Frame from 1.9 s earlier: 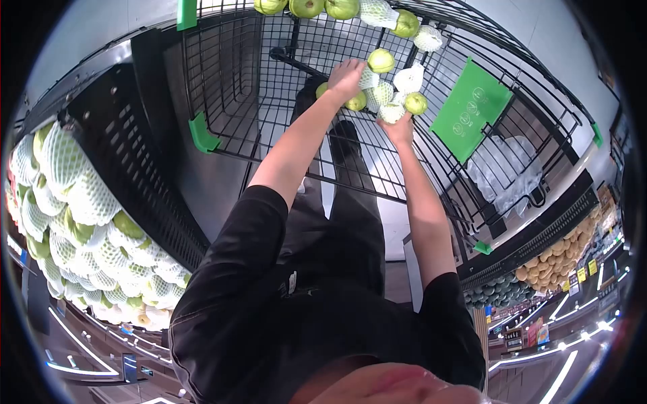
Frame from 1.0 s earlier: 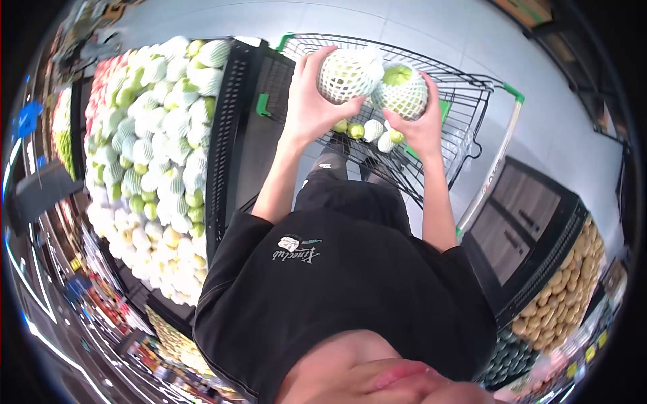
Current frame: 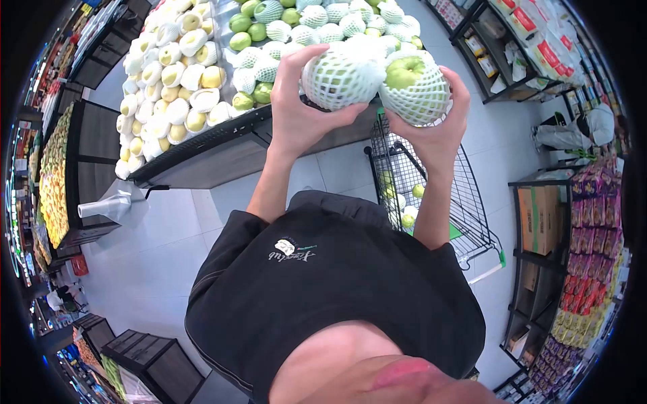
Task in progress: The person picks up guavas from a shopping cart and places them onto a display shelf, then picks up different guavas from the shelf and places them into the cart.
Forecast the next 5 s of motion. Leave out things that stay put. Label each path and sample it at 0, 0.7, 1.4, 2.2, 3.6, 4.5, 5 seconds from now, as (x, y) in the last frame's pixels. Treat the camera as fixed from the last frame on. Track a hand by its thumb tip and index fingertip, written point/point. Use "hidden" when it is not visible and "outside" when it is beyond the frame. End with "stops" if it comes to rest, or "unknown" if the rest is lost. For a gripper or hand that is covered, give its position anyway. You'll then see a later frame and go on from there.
guava in white foam net: (342, 76) (206, 88) (228, 55) (261, 70) (236, 6) (231, 11) (231, 11)
guava in white foam net: (414, 88) (257, 54) (287, 22) (341, 38) outside outside hidden
left hand: (362, 105)/(325, 47) (193, 92)/(212, 74) (201, 65)/(222, 46) (269, 69)/(251, 64) (237, 14)/(225, 3) (359, 170)/(369, 161) (416, 195)/(415, 192)
right hand: (389, 109)/(441, 70) (287, 47)/(233, 59) (313, 17)/(287, 19) (364, 36)/(326, 40) outside (413, 221)/(411, 220) (419, 219)/(418, 218)

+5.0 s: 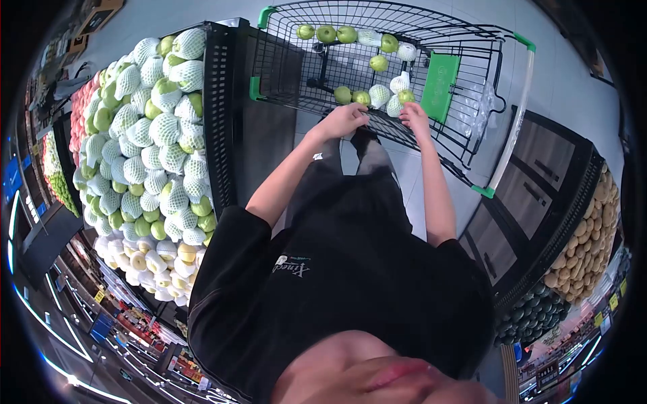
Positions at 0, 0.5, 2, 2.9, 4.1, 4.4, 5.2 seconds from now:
bare green guava: (378, 64) (379, 59) (168, 260) (173, 242) (179, 243) stops
bare green guava: (405, 97) (402, 94) (168, 241) (150, 253) (156, 241) (155, 245) (143, 247)
left hand: (367, 121)/(364, 112) (380, 70)/(377, 52) (166, 305)/(156, 258) (182, 244)/(166, 253) (174, 248)/(170, 254) (175, 251)/(173, 254) (159, 232)/(156, 246)
right hand: (406, 107)/(404, 104) (401, 98)/(404, 85) (170, 234)/(160, 245) (157, 256)/(142, 254) (157, 241)/(150, 244) (158, 246)/(147, 250) (149, 252)/(135, 251)

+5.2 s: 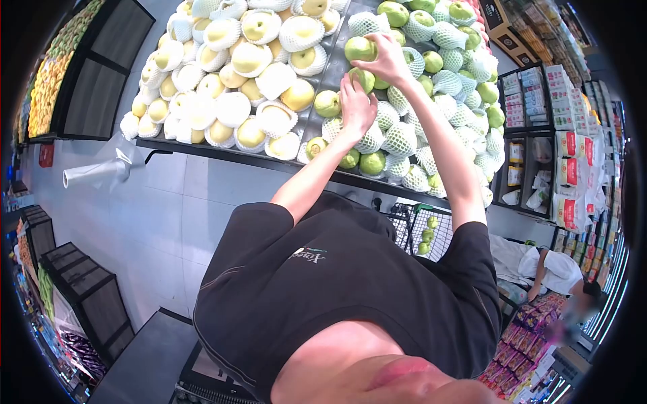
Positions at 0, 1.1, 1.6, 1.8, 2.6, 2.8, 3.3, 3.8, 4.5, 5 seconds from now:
bare green guava: (359, 49) (339, 67) stops
left hand: (372, 96)/(351, 73) (360, 95)/(355, 87) (355, 100)/(349, 87) (357, 100)/(350, 87) (377, 194)/(361, 193) (382, 196)/(370, 198) (314, 205)/(312, 212) (300, 229)/(300, 226) (395, 227)/(397, 229) (434, 235)/(437, 230)
right hand: (356, 63)/(367, 36) (340, 75)/(344, 55) (339, 72)/(340, 55) (337, 74)/(341, 58) (386, 259)/(396, 261) (399, 258)/(401, 260) (407, 244)/(398, 249) (390, 249)/(385, 250) (395, 263)/(395, 263) (415, 245)/(423, 246)

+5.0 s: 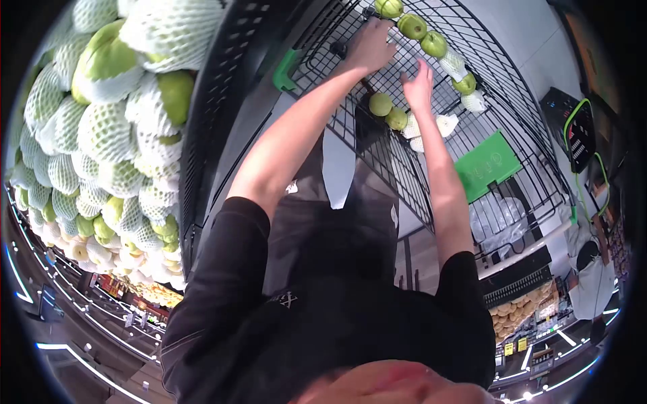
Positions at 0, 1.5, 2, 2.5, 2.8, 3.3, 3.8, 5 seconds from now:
bare green guava: (388, 6) (246, 153) (113, 374) (143, 371) (164, 387) (171, 381) (171, 308) (48, 227)
bare green guava: (411, 25) (528, 174) outside outside outside (164, 395) (162, 309) (35, 210)
left hand: (393, 44)/(390, 26) (207, 332)/(218, 58) (116, 378)/(114, 395) (162, 386)/(132, 368) (173, 384)/(164, 401) (175, 384)/(162, 385) (173, 321)/(163, 301) (53, 224)/(43, 237)
right hand: (402, 73)/(420, 58) (542, 279)/(515, 79) unknown

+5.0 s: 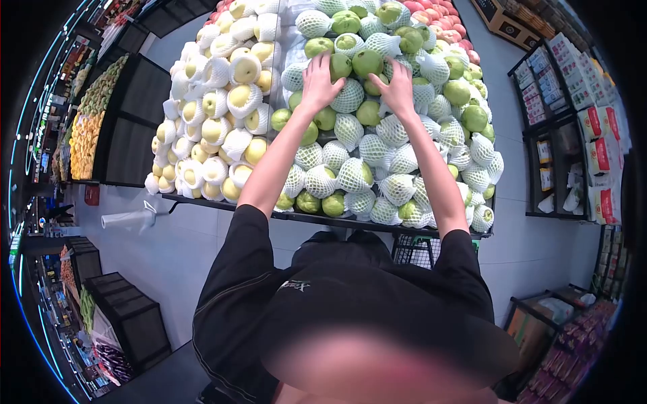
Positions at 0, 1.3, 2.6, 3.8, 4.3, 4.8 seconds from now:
blemished yellow-green guava: hidden hidden (400, 281) (324, 210) (280, 184) (281, 184)
bare green guava: hidden hidden (398, 292) (397, 253) (329, 219) (334, 206)
left hand: (343, 80)/(327, 51) (363, 265)/(368, 260) (397, 284)/(407, 278) (282, 203)/(344, 213) (285, 209)/(249, 170) (285, 200)/(244, 192)
right hand: (372, 77)/(389, 59) (395, 331)/(396, 330) (393, 292)/(404, 293) (418, 270)/(386, 236) (319, 224)/(353, 209) (326, 212)/(335, 207)

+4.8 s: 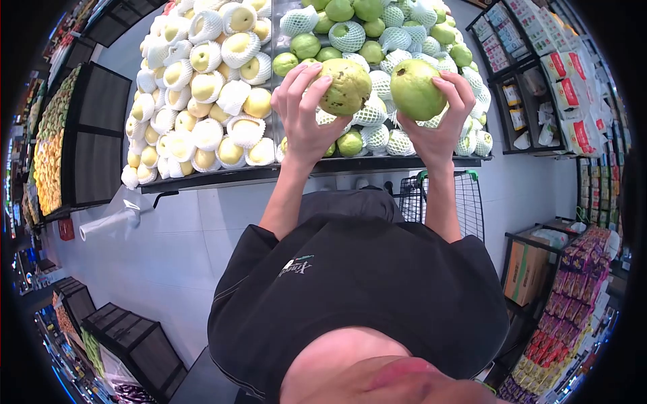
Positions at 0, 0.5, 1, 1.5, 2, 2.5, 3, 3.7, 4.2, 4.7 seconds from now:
blemished yellow-green guava: (343, 87) (377, 80) (397, 141) (363, 111) (334, 77) (342, 70) stops
bare green guava: (419, 90) (467, 90) (443, 141) (438, 99) (377, 64) stops
bare green guava: (446, 216) (446, 216) (446, 216) (446, 216) (446, 216) (446, 216) (446, 216) (446, 216) (445, 217) (459, 212)
guava in white foam net: (411, 250) (411, 250) (411, 250) (411, 250) (411, 250) (411, 250) (411, 250) (410, 249) (412, 248) (427, 243)
left hand: (346, 105)/(327, 76) (361, 86)/(413, 74) (396, 138)/(407, 134) (383, 113)/(363, 100) (344, 93)/(330, 64) (359, 125)/(356, 106) (412, 163)/(418, 159) (451, 221)/(455, 219) (445, 218)/(454, 218) (468, 217)/(461, 206)
right hand: (398, 107)/(437, 78) (492, 100)/(453, 84) (463, 137)/(435, 139) (453, 106)/(441, 91) (373, 73)/(387, 49) (411, 111)/(425, 99) (427, 256)/(431, 259) (412, 246)/(410, 257) (411, 241)/(414, 256) (428, 237)/(428, 248)

